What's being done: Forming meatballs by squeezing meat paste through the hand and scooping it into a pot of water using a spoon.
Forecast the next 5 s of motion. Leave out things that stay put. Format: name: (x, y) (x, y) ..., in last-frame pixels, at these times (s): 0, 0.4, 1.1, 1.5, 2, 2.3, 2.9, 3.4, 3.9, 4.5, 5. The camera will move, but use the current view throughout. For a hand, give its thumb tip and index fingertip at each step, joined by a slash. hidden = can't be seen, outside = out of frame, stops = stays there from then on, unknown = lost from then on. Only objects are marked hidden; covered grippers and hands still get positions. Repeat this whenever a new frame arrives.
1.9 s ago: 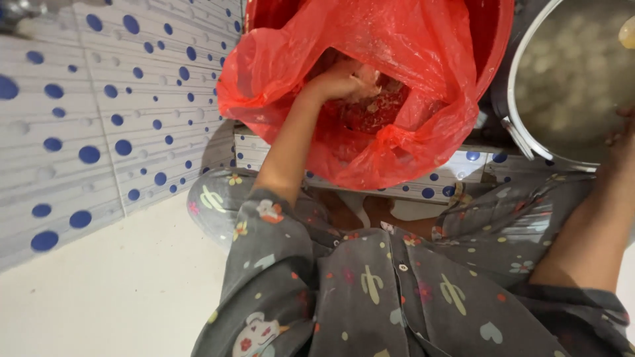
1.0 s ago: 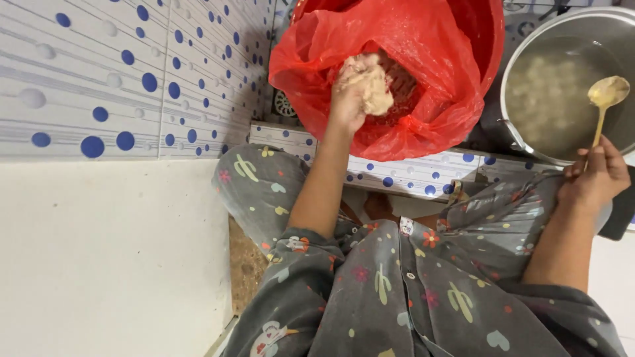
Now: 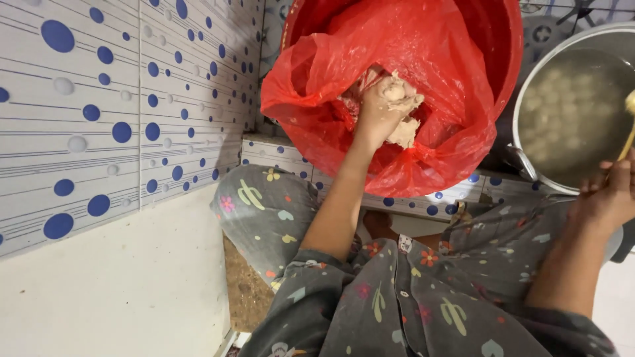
gold metal spoon: (632, 129) (338, 165) (546, 104) (532, 107) (524, 108) (512, 107) (491, 100) (455, 79) (426, 86) (551, 106) (597, 92)
handful of meat paste: (401, 111) (404, 104) (401, 92) (402, 92) (404, 88) (405, 86) (406, 80) (408, 78) (400, 85) (394, 92) (392, 94)
pale meatball: (394, 92) (401, 88) (399, 81) (396, 86) (397, 83) (397, 81) (400, 75) (403, 71) (394, 76) (533, 90) (590, 72)
left hand: (419, 103)/(409, 89) (419, 94)/(415, 85) (418, 89)/(414, 68) (416, 103)/(412, 74) (407, 69)/(417, 76) (421, 96)/(416, 64) (421, 72)/(420, 69) (432, 84)/(419, 67) (421, 86)/(416, 76) (394, 92)/(398, 91) (406, 93)/(390, 97)
right hand: (620, 161)/(628, 147) (414, 191)/(399, 179) (557, 158)/(557, 144) (545, 158)/(545, 143) (539, 157)/(539, 144) (532, 157)/(532, 143) (517, 148)/(515, 134) (504, 139)/(487, 121) (465, 133)/(448, 115) (570, 144)/(570, 135) (598, 135)/(597, 119)

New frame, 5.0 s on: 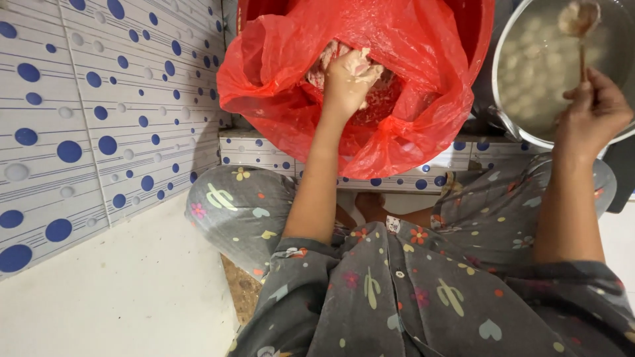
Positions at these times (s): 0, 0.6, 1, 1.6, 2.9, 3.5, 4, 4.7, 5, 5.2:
gold metal spoon: (581, 40) (386, 117) (403, 113) (375, 119) (483, 73) (480, 75) (479, 77) (480, 74) (479, 74) (516, 58)
handful of meat paste: (363, 71) (362, 69) (375, 69) (370, 82) (376, 81) (376, 78) (371, 82) (372, 77) (372, 79) (368, 80)
pale meatball: hidden hidden hidden hidden hidden (374, 68) (366, 79) (365, 76) stops
left hand: (378, 69)/(361, 75) (383, 70)/(370, 50) (405, 76)/(397, 69) (353, 53)/(374, 65) (392, 73)/(393, 72) (397, 79)/(394, 55) (397, 87)/(390, 78) (397, 86)/(388, 62) (391, 81)/(388, 65) (397, 85)/(385, 71)
right hand: (586, 86)/(583, 70) (418, 141)/(408, 135) (427, 130)/(417, 119) (432, 156)/(403, 131) (510, 123)/(508, 109) (508, 124)/(506, 110) (506, 125)/(504, 111) (507, 123)/(505, 109) (507, 122)/(503, 109) (524, 118)/(524, 125)

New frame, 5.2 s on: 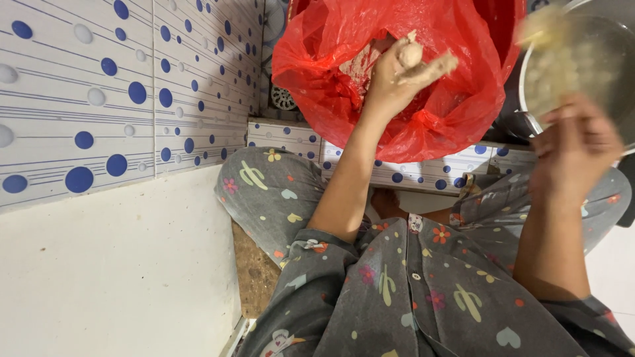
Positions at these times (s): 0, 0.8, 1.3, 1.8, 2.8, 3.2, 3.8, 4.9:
gold metal spoon: (556, 50) (456, 55) (432, 77) (558, 78) (578, 90) (584, 84) outside outside
handful of meat paste: (412, 63) (412, 72) (406, 78) (395, 77) (368, 72) (373, 90) (388, 75) (398, 108)
pale meatball: (410, 55) (407, 63) (409, 69) (539, 60) hidden hidden hidden hidden
left hand: (442, 67)/(427, 58) (438, 78)/(439, 64) (424, 82)/(420, 75) (399, 82)/(403, 76) (373, 94)/(381, 79) (375, 98)/(378, 93) (402, 54)/(390, 43) (420, 78)/(392, 35)
right hand: (558, 106)/(559, 113) (507, 100)/(491, 91) (467, 112)/(458, 100) (581, 112)/(569, 114) (587, 123)/(575, 119) (597, 118)/(592, 103) (624, 134)/(625, 129) outside/(626, 233)

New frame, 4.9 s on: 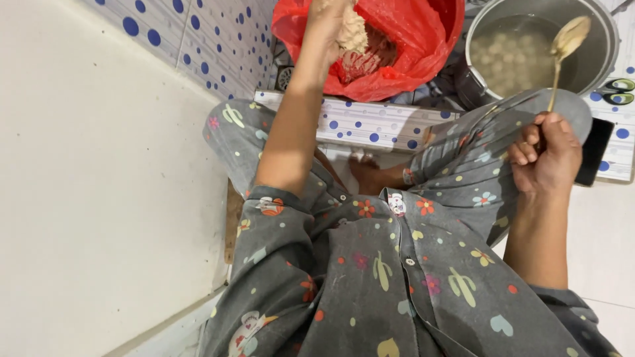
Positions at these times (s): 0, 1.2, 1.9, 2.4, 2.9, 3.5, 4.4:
gold metal spoon: (560, 58) (353, 100) (434, 43) (436, 40) (433, 39) outside (394, 16)
handful of meat paste: (350, 30) (312, 2) (361, 8) (369, 31) (376, 37) (377, 21) (378, 37)
pale meatball: hidden hidden hidden (365, 15) (369, 23) (372, 13) (379, 24)
left hand: outside outside outside (381, 19)/(375, 13) (391, 29)/(379, 17) (396, 18)/(390, 4) (378, 40)/(384, 38)
right hand: (548, 114)/(540, 122) (390, 102)/(379, 111) (440, 75)/(436, 67) (441, 71)/(435, 64) (439, 70)/(433, 64) (448, 6)/outside (423, 32)/(417, 38)

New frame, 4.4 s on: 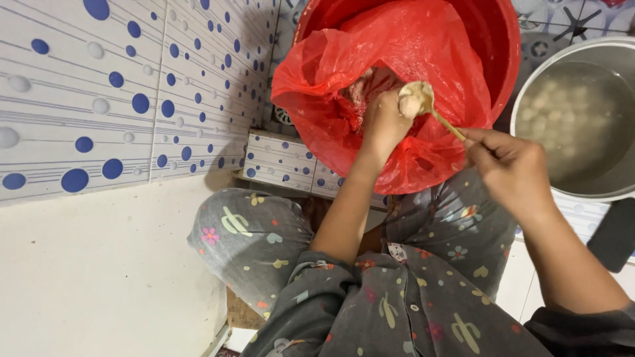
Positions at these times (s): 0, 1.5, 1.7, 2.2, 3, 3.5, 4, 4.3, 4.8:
gold metal spoon: (434, 113) (451, 106) (446, 116) (447, 122) (438, 134) (481, 119) (470, 122) stops
handful of meat paste: (405, 107) (413, 115) (410, 117) (396, 111) (397, 100) (387, 96) (391, 108) (399, 104) (405, 99)
pale meatball: hidden hidden hidden hidden hidden (380, 85) (384, 94) (392, 88) (394, 90)
left hand: (404, 111)/(412, 110) (436, 114)/(436, 106) (440, 118)/(416, 109) (392, 76)/(394, 79) (409, 90)/(409, 84) (405, 88)/(386, 82) (414, 99)/(401, 97) (421, 100)/(410, 88) (424, 98)/(416, 78)
right hand: (471, 145)/(460, 149) (490, 154)/(478, 135) (486, 161)/(471, 143) (500, 164)/(482, 150) (479, 161)/(467, 154) (490, 162)/(492, 149) (482, 161)/(482, 148) (486, 158)/(486, 146) (486, 157)/(483, 144)

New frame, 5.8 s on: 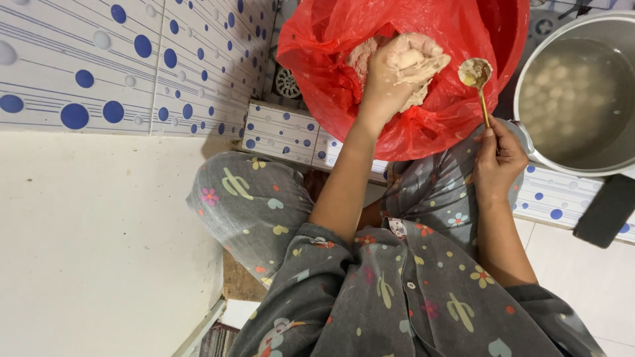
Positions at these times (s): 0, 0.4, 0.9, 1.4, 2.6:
gold metal spoon: (480, 89) (480, 90) (479, 91) (509, 63) (441, 81)
handful of meat paste: (418, 69) (414, 71) (417, 75) (419, 78) (410, 82)
pale meatball: (409, 60) (412, 52) (410, 61) hidden (417, 73)
left hand: (438, 69)/(432, 45) (452, 67)/(427, 59) (442, 74)/(429, 65) (440, 67)/(433, 65) (413, 89)/(413, 86)
right hand: (491, 130)/(489, 115) (491, 128)/(490, 115) (491, 128)/(489, 116) (522, 111)/(519, 97) (474, 112)/(464, 103)

